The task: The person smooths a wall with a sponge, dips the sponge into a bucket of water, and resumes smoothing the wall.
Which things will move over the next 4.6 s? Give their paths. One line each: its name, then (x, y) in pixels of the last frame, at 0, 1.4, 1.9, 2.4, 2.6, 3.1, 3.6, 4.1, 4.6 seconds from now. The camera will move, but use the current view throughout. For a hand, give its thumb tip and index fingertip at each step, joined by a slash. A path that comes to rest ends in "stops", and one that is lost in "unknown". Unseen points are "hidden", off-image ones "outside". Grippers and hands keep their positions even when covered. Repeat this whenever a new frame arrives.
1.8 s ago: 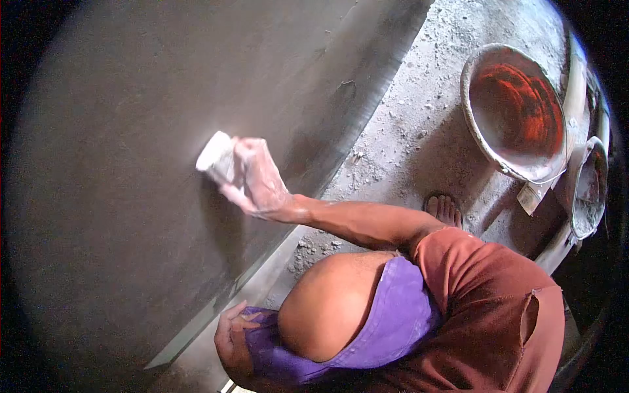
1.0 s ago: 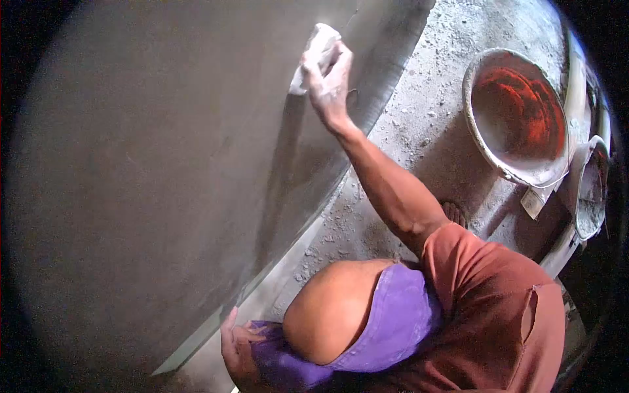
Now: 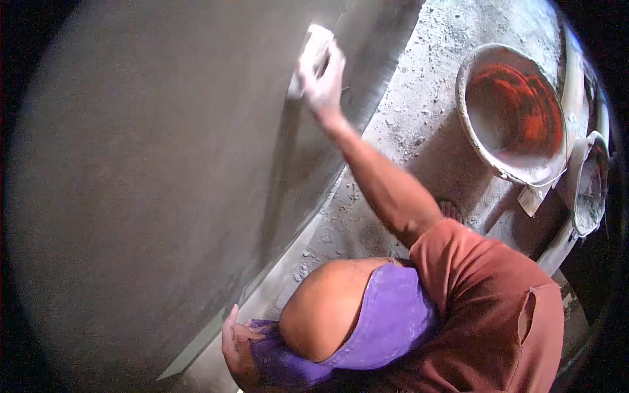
white sponge: (311, 57) (283, 96) (290, 76) (307, 34) (302, 61) (291, 93) (237, 149) (208, 188) (269, 159)
left hand: (236, 330)/(233, 309) (241, 321)/(237, 297) (244, 322)/(239, 295) (242, 328)/(239, 302) (244, 327)/(240, 303) (242, 329)/(236, 306) (241, 330)/(236, 306) (238, 342)/(236, 314) (238, 357)/(233, 331)
right hand: (298, 63)/(334, 38) (273, 99)/(307, 66) (275, 85)/(316, 55) (297, 37)/(328, 20) (291, 68)/(319, 51) (280, 101)/(302, 75) (239, 174)/(246, 137) (225, 199)/(220, 184) (264, 176)/(278, 150)

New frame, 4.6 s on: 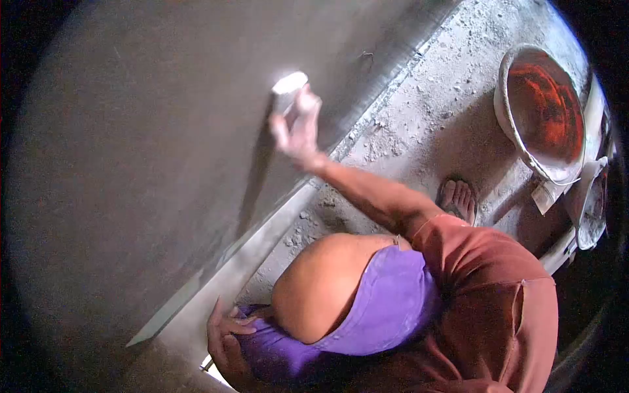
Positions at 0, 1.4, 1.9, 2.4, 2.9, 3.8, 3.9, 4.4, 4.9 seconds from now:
white sponge: (287, 97) (323, 16) (287, 34) (272, 40) (274, 56) (246, 41) outside outside outside
left hand: (222, 333)/(215, 298) (217, 329)/(236, 308) (216, 321)/(221, 292) (216, 308)/(213, 278) (219, 307)/(214, 276) (217, 311)/(216, 279) (222, 317)/(218, 287) (215, 316)/(216, 285) (214, 317)/(216, 285)
right hand: (277, 117)/(301, 88) (308, 26)/(336, 10) (270, 65)/(302, 32) (266, 72)/(289, 37) (279, 79)/(296, 49) (236, 73)/(274, 26) outside outside outside

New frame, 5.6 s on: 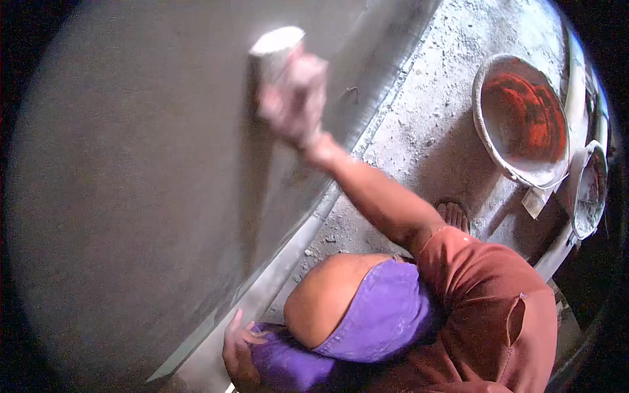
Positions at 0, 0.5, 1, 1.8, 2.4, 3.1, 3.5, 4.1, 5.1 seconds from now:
white sponge: (275, 59) (313, 64) (326, 69) (315, 100) (267, 140) (323, 54) (279, 78) (326, 68) (299, 101)
left hand: (236, 342)/(236, 312) (230, 331)/(227, 316) (238, 346)/(232, 315) (238, 346)/(233, 320) (241, 355)/(233, 323) (239, 355)/(232, 331) (238, 359)/(233, 328) (241, 364)/(231, 330) (236, 348)/(230, 315)
right hand: (265, 90)/(288, 62) (301, 80)/(323, 62) (320, 70)/(335, 64) (305, 104)/(324, 93) (260, 166)/(276, 134) (315, 60)/(335, 45) (276, 106)/(295, 76) (324, 66)/(340, 62) (286, 112)/(309, 84)

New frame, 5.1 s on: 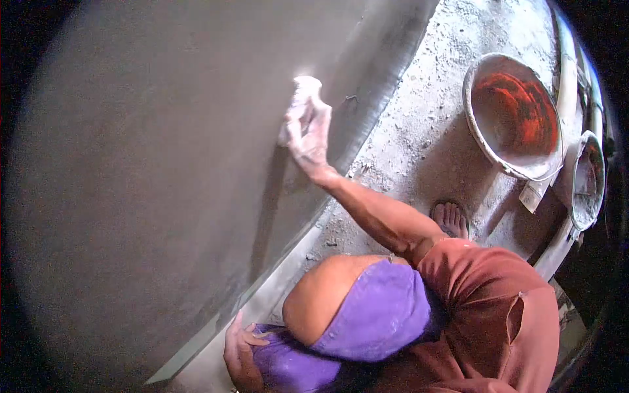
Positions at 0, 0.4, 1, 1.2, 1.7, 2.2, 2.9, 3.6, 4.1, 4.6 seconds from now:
white sponge: (300, 106) (302, 112) (281, 97) (308, 104) (298, 118) (283, 117) (328, 76) (257, 134) (260, 156) (268, 176)
right hand: (288, 117)/(309, 90) (294, 122)/(315, 94) (275, 124)/(293, 87) (303, 107)/(321, 86) (287, 127)/(307, 100) (275, 136)/(295, 106) (320, 79)/(341, 61) (273, 143)/(281, 114) (270, 173)/(269, 161) (272, 194)/(264, 184)

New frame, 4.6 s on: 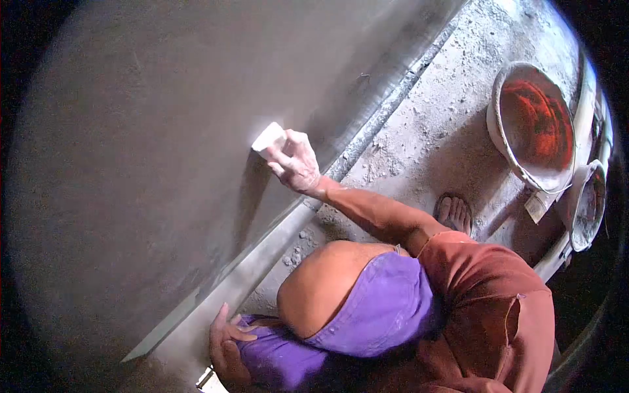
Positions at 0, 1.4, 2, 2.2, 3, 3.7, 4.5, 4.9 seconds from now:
white sponge: (270, 142) (491, 33) (521, 118) (519, 116) hidden (257, 89) (324, 27) (312, 41)
left hand: (212, 321)/(210, 299) (243, 355)/(240, 305) outside outside (307, 372)/(315, 351) (294, 372)/(299, 359) (285, 348)/(281, 331) (287, 347)/(281, 329)
right hand: (271, 163)/(266, 151) (484, 52)/(498, 14) (533, 135)/(528, 101) (532, 136)/(527, 103) unknown

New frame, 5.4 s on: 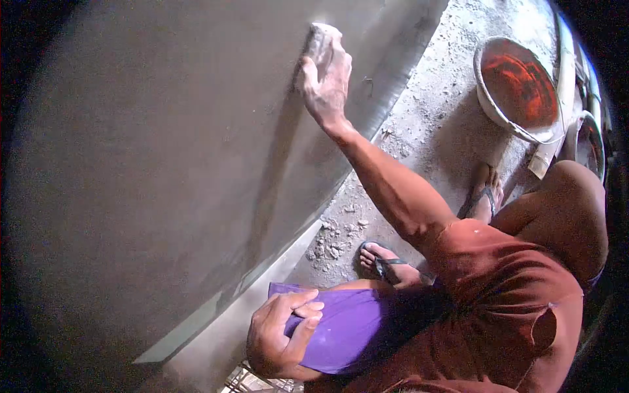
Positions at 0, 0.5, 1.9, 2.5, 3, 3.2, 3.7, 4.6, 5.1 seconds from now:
white sponge: (316, 51) (306, 63) (332, 16) (294, 48) (330, 18) outside outside outside (350, 8)
left hand: (319, 316)/(310, 294) (320, 320)/(310, 295) (327, 301)/(312, 272) (336, 293)/(322, 266) (343, 288)/(330, 261) (324, 291)/(319, 269) (339, 266)/(333, 239) (336, 288)/(331, 261) (329, 310)/(317, 279)
right hand: (310, 64)/(331, 43) (296, 82)/(315, 54) (322, 24)/(345, 6) (293, 57)/(321, 24) (320, 27)/(347, 5) outside outside outside (344, 3)/outside

